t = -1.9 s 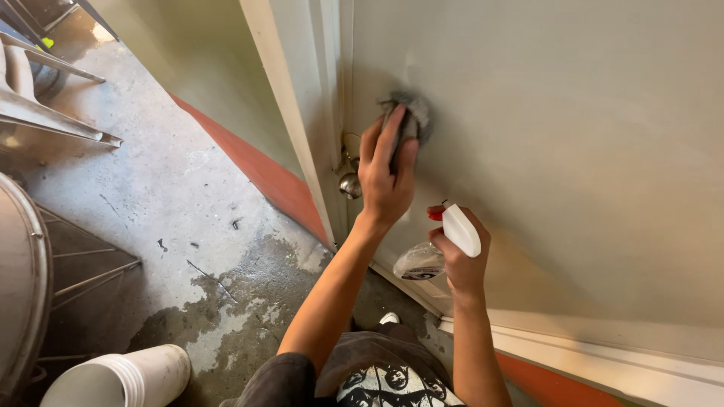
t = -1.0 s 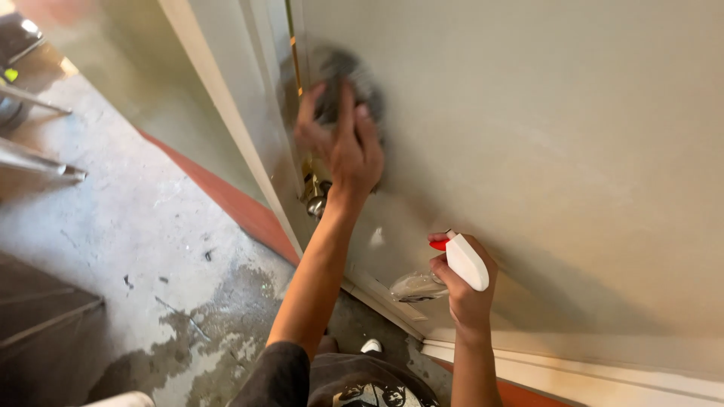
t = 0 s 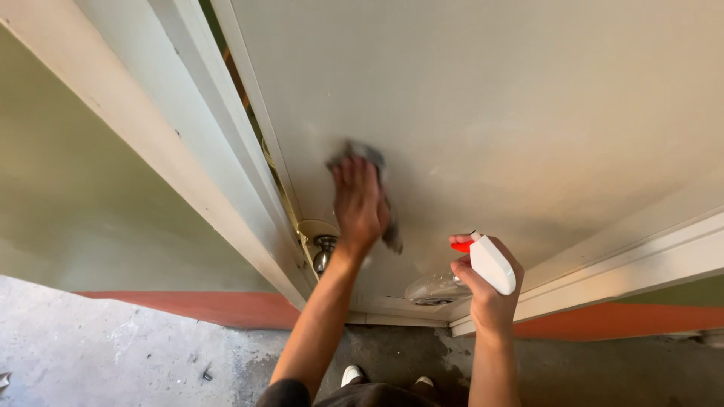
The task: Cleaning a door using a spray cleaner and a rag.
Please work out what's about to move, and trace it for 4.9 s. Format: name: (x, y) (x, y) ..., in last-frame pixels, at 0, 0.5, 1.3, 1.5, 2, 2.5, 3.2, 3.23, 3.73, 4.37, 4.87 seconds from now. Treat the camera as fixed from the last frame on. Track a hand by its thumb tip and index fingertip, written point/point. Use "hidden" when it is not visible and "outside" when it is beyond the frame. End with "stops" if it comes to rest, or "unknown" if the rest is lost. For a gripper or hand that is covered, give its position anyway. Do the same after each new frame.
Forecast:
gray rag: (362, 170) (429, 148) (434, 80) (492, 44) (420, 47) (356, 58) (352, 43) (344, 27) (499, 102) outside (515, 125)
clear spray bottle with white head and red trigger: (464, 275) (518, 221) (591, 208) (585, 215) (580, 215) (588, 210) (587, 193) (585, 193) (599, 181) (643, 185) (707, 201)
off-white door with metal knob: (447, 141) (490, 138) (571, 167) stops
left hand: (376, 186)/(364, 164) (442, 165)/(445, 141) (449, 122)/(476, 85) (489, 95)/(516, 52) (441, 91)/(452, 48) (382, 69)/(366, 27) (366, 35)/outside (361, 11)/outside (492, 124)/(528, 95) (629, 47)/outside outside
right hand: (458, 264)/(462, 238) (507, 202)/(510, 162) (591, 190)/(596, 124) (590, 196)/(596, 131) (580, 195)/(584, 135) (588, 186)/(586, 125) (592, 170)/(595, 107) (592, 170)/(594, 107) (615, 153)/(624, 90) (667, 156)/(695, 84) outside

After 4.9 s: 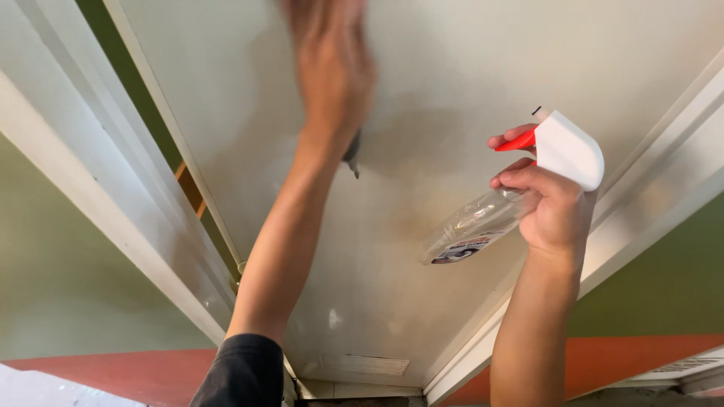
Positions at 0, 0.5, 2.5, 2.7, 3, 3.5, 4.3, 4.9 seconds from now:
gray rag: (353, 147) (392, 141) hidden (470, 102) (331, 86) (246, 68) (472, 164) (419, 224)
clear spray bottle with white head and red trigger: (511, 198) (536, 196) (616, 228) (576, 197) (507, 116) (475, 113) (544, 223) (476, 270)
left hand: (347, 20)/outside (384, 44)/outside unknown
right hand: (525, 172)/(531, 118) (548, 170)/(561, 117) (631, 197)/(656, 152) (582, 164)/(597, 123) (505, 83)/(509, 47) (483, 42)/(483, 29) (528, 210)/(558, 156) (476, 247)/(492, 210)

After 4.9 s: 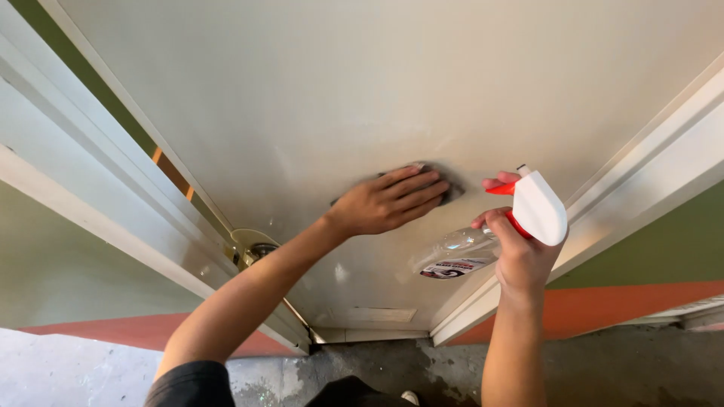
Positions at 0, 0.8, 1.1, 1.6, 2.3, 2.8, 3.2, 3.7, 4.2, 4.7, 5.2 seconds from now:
gray rag: (430, 183) (296, 173) (277, 112) (246, 185) (321, 136) (365, 232) (334, 141) (345, 206) (424, 241) (374, 157) (455, 219)
clear spray bottle with white head and red trigger: (493, 234) (437, 248) (420, 246) (416, 257) (418, 271) (435, 278) (436, 278) (446, 280) (466, 282) (473, 286) (502, 285)
left hand: (414, 197)/(439, 183) (291, 175)/(304, 154) (298, 151)/(309, 118) (256, 196)/(253, 171) (321, 152)/(340, 130) (355, 239)/(375, 226) (324, 163)/(341, 141) (339, 219)/(353, 201) (410, 247)/(431, 238) (365, 174)/(383, 161) (444, 226)/(464, 217)
right hand: (495, 209)/(516, 166) (441, 222)/(447, 183) (422, 225)/(425, 190) (415, 235)/(412, 205) (417, 252)/(410, 227) (436, 256)/(435, 227) (437, 257)/(434, 227) (451, 260)/(452, 235) (475, 265)/(481, 236) (478, 269)/(481, 239) (508, 267)/(507, 241)

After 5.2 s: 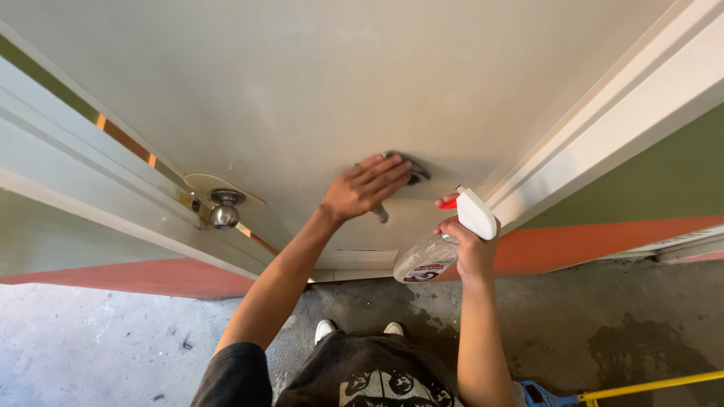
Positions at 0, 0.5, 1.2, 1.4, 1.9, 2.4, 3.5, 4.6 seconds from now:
gray rag: (398, 173) (458, 182) (525, 151) (450, 212) (524, 157) (474, 216) (423, 222) (376, 212)
clear spray bottle with white head and red trigger: (445, 241) (497, 232) (502, 255) (495, 256) (491, 265) (523, 264) (484, 247) (442, 246)
left hand: (387, 181)/(407, 170) (441, 195)/(460, 184) (491, 168)/(521, 149) (438, 225)/(458, 210) (497, 187)/(522, 175) (452, 232)/(479, 220) (410, 232)/(426, 221) (364, 210)/(356, 211)
right hand: (451, 222)/(452, 194) (500, 211)/(505, 180) (510, 238)/(516, 209) (502, 241)/(507, 216) (502, 248)/(512, 223) (531, 247)/(534, 223) (485, 233)/(484, 208) (439, 229)/(433, 204)

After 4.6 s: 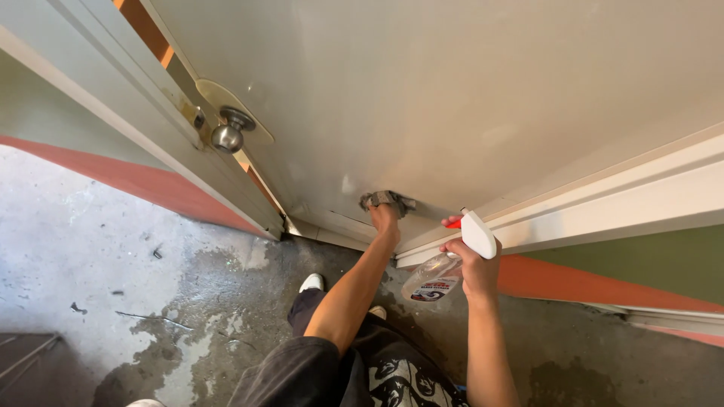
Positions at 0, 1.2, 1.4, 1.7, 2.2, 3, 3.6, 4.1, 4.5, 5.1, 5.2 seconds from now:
gray rag: (387, 202) (316, 193) (291, 161) (307, 180) (268, 168) (246, 159) (255, 197) (270, 148) (262, 125) (400, 144) (353, 135)
clear spray bottle with white head and red trigger: (449, 262) (420, 260) (408, 256) (399, 253) (370, 251) (343, 249) (332, 247) (352, 240) (371, 242) (420, 242) (429, 243)
off-white door with metal knob: (424, 96) (424, 96) (424, 96) (424, 96) (391, 101) (370, 96) (370, 103) (392, 79) stops
left hand: (376, 196)/(367, 195) (301, 187)/(294, 181) (288, 159)/(274, 155) (274, 169)/(275, 168) (234, 159)/(245, 148) (219, 153)/(238, 138) (230, 188)/(241, 176) (286, 157)/(264, 130) (294, 137)/(263, 109) (397, 165)/(399, 150) (368, 154)/(367, 139)
right hand: (452, 244)/(455, 217) (426, 240)/(432, 210) (412, 234)/(418, 204) (402, 233)/(407, 205) (369, 234)/(368, 207) (339, 234)/(336, 204) (326, 232)/(320, 204) (349, 225)/(347, 198) (369, 225)/(368, 195) (423, 225)/(429, 195) (434, 226)/(442, 196)

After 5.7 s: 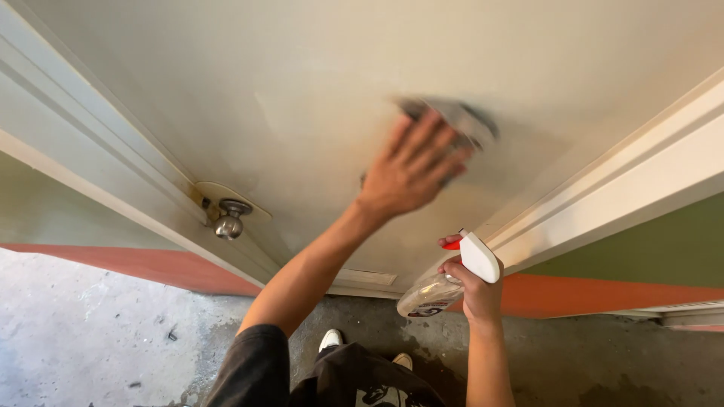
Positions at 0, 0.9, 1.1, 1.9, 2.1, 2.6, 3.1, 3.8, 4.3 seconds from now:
gray rag: (452, 127) (448, 162) (429, 101) (605, 95) (685, 103) (519, 110) (488, 166) (461, 164) (453, 130)
clear spray bottle with white head and red trigger: (448, 280) (432, 291) (441, 290) (495, 298) (501, 300) (504, 295) (475, 287) (494, 270) (442, 261)
left hand: (450, 168)/(465, 144) (438, 178)/(470, 170) (407, 107)/(437, 79) (597, 89)/(669, 57) (627, 123)/(713, 100) (492, 110)/(546, 76) (469, 179)/(506, 165) (440, 174)/(473, 161) (424, 155)/(462, 133)
right hand: (450, 265)/(454, 234) (434, 272)/(436, 244) (441, 273)/(445, 241) (499, 283)/(502, 257) (504, 287)/(508, 260) (508, 278)/(518, 247) (479, 269)/(488, 235) (503, 249)/(517, 211) (445, 248)/(452, 205)

